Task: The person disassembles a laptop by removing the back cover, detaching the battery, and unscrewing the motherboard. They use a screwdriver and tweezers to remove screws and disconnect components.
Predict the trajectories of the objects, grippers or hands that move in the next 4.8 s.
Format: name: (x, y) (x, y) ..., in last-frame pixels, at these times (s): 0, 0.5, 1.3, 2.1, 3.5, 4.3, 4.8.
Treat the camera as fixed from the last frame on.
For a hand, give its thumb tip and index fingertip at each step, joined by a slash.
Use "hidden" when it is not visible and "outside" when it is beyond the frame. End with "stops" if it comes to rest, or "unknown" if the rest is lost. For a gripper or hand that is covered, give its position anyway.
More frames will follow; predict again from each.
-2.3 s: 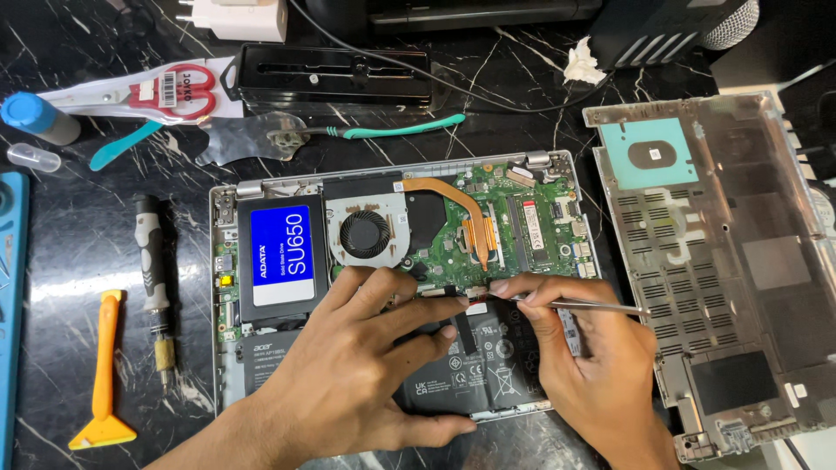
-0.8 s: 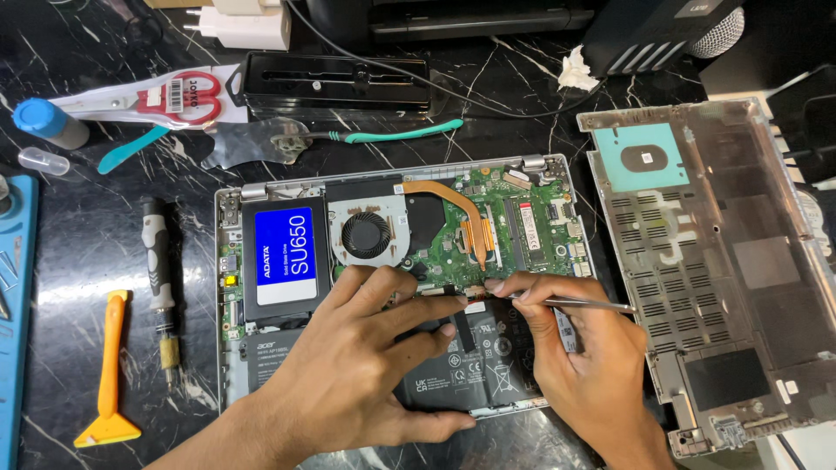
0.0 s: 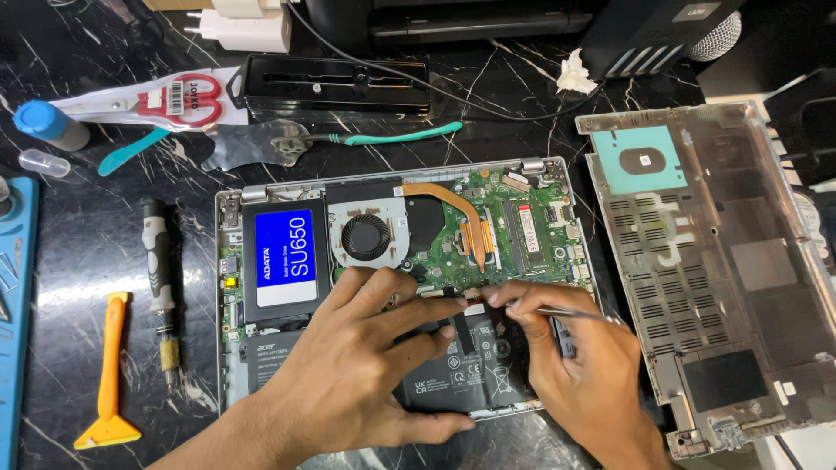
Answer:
metal tweezers: (554, 312) (559, 305) (549, 308) (551, 309) (571, 299) (570, 312) (490, 289)
left hand: (477, 424)/(443, 344) (477, 426)/(440, 343) (478, 429)/(443, 343) (476, 432)/(444, 342) (475, 299)/(460, 292) (404, 350)/(410, 300) (358, 372)/(358, 330)
right hand: (520, 309)/(517, 310) (520, 305)/(517, 305) (514, 309)/(511, 301) (514, 312)/(512, 303) (525, 298)/(535, 293) (520, 311)/(531, 302) (458, 309)/(450, 292)

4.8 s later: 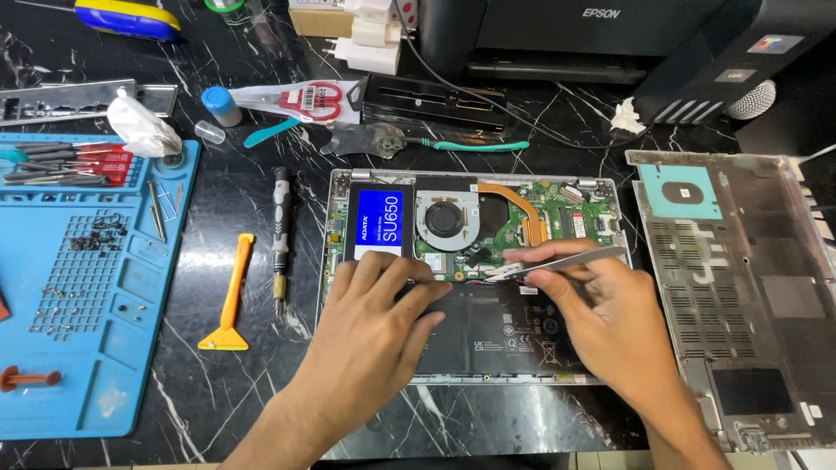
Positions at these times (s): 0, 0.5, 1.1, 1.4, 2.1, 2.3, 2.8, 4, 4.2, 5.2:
metal tweezers: (556, 262) (535, 268) (487, 273) (267, 224) (207, 225) (216, 225) stops
grey and black precision screwdriver: (281, 240) (281, 240) (281, 240) (281, 240) (281, 240) (279, 241) (280, 207) (722, 297) (720, 299) (685, 277)
left hand: (440, 316)/(442, 285) (442, 317)/(443, 289) (425, 310)/(408, 302) (224, 286)/(233, 256) (192, 282)/(178, 265) (201, 279)/(190, 264) (276, 264)/(263, 240) (590, 340)/(584, 284) (590, 337)/(600, 293) (590, 344)/(589, 299)
right hand: (532, 270)/(524, 260) (521, 271)/(506, 275) (475, 282)/(491, 259) (280, 257)/(263, 228) (218, 226)/(202, 211) (304, 201)/(272, 221) (324, 159)/(284, 160) (723, 284)/(767, 290) (717, 287)/(767, 293) (655, 292)/(664, 252)

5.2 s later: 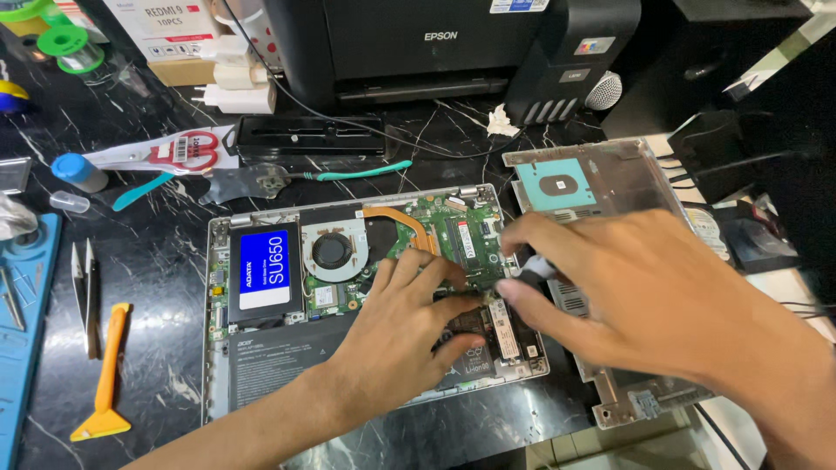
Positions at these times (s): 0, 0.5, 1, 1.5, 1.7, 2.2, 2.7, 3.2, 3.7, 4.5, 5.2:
grey and black precision screwdriver: (536, 270) (543, 283) (530, 271) (533, 270) (533, 277) (531, 277) (533, 276) (547, 278) (627, 289) (482, 359) (347, 393)
left hand: (482, 345)/(477, 302) (482, 342)/(471, 310) (481, 345)/(473, 305) (480, 345)/(469, 303) (479, 345)/(470, 300) (479, 349)/(473, 300) (475, 345)/(473, 301) (474, 347)/(475, 300) (452, 351)/(451, 306) (349, 357)/(363, 353) (212, 359)/(229, 341)
right hand: (508, 289)/(518, 249) (545, 290)/(519, 258) (526, 268)/(533, 248) (545, 307)/(529, 251) (543, 273)/(524, 257) (518, 290)/(541, 257) (558, 317)/(531, 250) (552, 282)/(544, 258) (637, 281)/(666, 269) (545, 340)/(559, 336) (433, 362)/(462, 340)

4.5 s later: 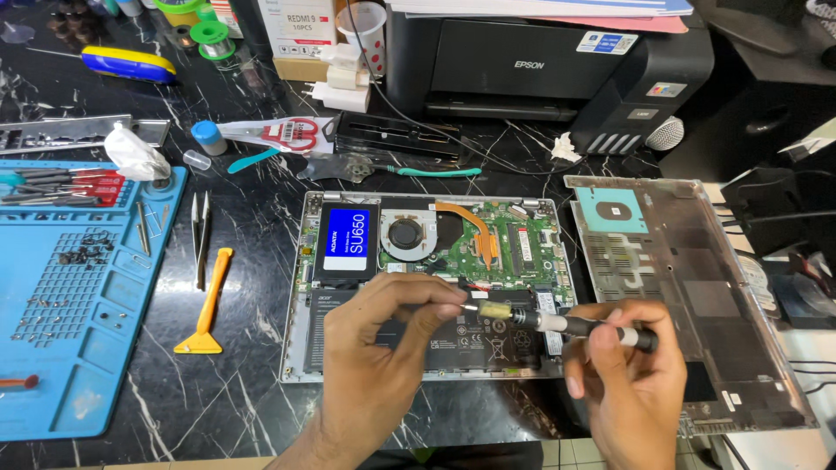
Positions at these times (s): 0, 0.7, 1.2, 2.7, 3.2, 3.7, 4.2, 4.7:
grey and black precision screwdriver: (559, 322) (482, 323) (379, 291) (625, 364) (599, 366) (503, 407) (482, 405) (482, 405)
left hand: (449, 301)/(461, 300) (330, 289)/(345, 277) (313, 334)/(276, 277) (490, 368)/(494, 342) (468, 366)/(453, 319) (440, 369)/(416, 309) (487, 345)/(475, 306) (405, 344)/(338, 295)
right hand: (603, 330)/(614, 332) (502, 331)/(529, 318) (380, 288)/(408, 278) (641, 339)/(679, 355) (622, 364)/(657, 376) (525, 426)/(556, 420) (529, 422)/(546, 390) (521, 365)/(534, 319)

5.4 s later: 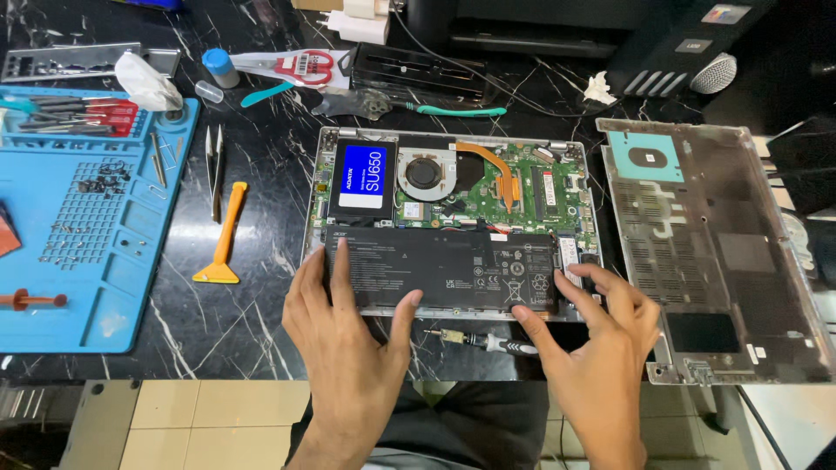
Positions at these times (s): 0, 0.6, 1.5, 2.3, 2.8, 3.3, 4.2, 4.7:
black laptop battery: (440, 269) (443, 267) (443, 264) (446, 261) (445, 260) (445, 259) (449, 253) (503, 237)
left hand: (415, 293)/(341, 243) (410, 308)/(318, 241) (407, 306)/(309, 248) (404, 300)/(319, 245) (403, 300)/(317, 244) (401, 303)/(311, 245) (338, 268)/(289, 226) (356, 238)/(356, 255)
right hand: (520, 311)/(551, 280) (523, 311)/(557, 272) (531, 310)/(569, 268) (537, 302)/(565, 272) (535, 305)/(562, 276) (531, 305)/(561, 274) (565, 279)/(609, 265) (656, 295)/(663, 266)

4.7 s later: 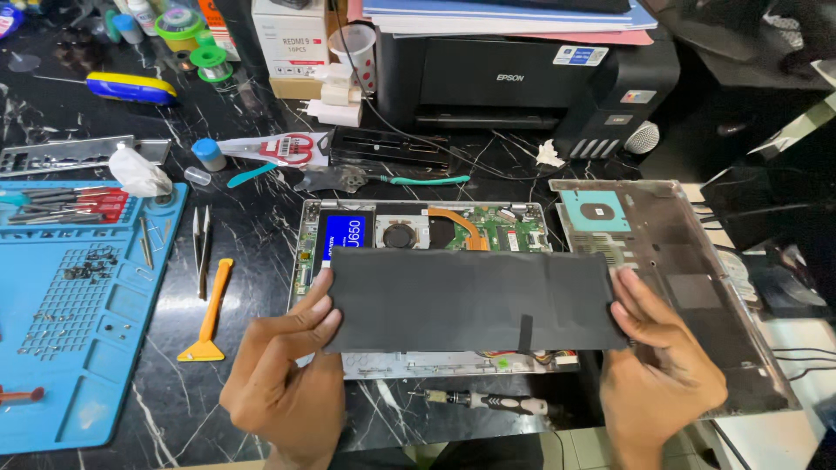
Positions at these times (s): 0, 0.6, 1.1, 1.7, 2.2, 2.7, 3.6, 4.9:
grey and black precision screwdriver: (481, 401) (481, 401) (481, 401) (481, 401) (481, 401) (481, 401) (600, 292) (595, 292)
black laptop battery: (470, 300) (480, 303) (588, 250) (679, 291) (655, 294) (639, 281) stops
left hand: (335, 313)/(335, 330) (336, 307)/(339, 357) (477, 208)/(477, 180) (648, 204)/(656, 186) (618, 216)/(624, 208) (568, 252)/(554, 253) (474, 315)/(473, 301) (547, 358)/(528, 300)
right hand: (612, 345)/(612, 318) (630, 338)/(615, 327) (686, 316)/(737, 302) (717, 382)/(740, 371) (700, 380)/(717, 364) (525, 427)/(530, 398) (610, 308)/(614, 303) (587, 310)/(601, 290)

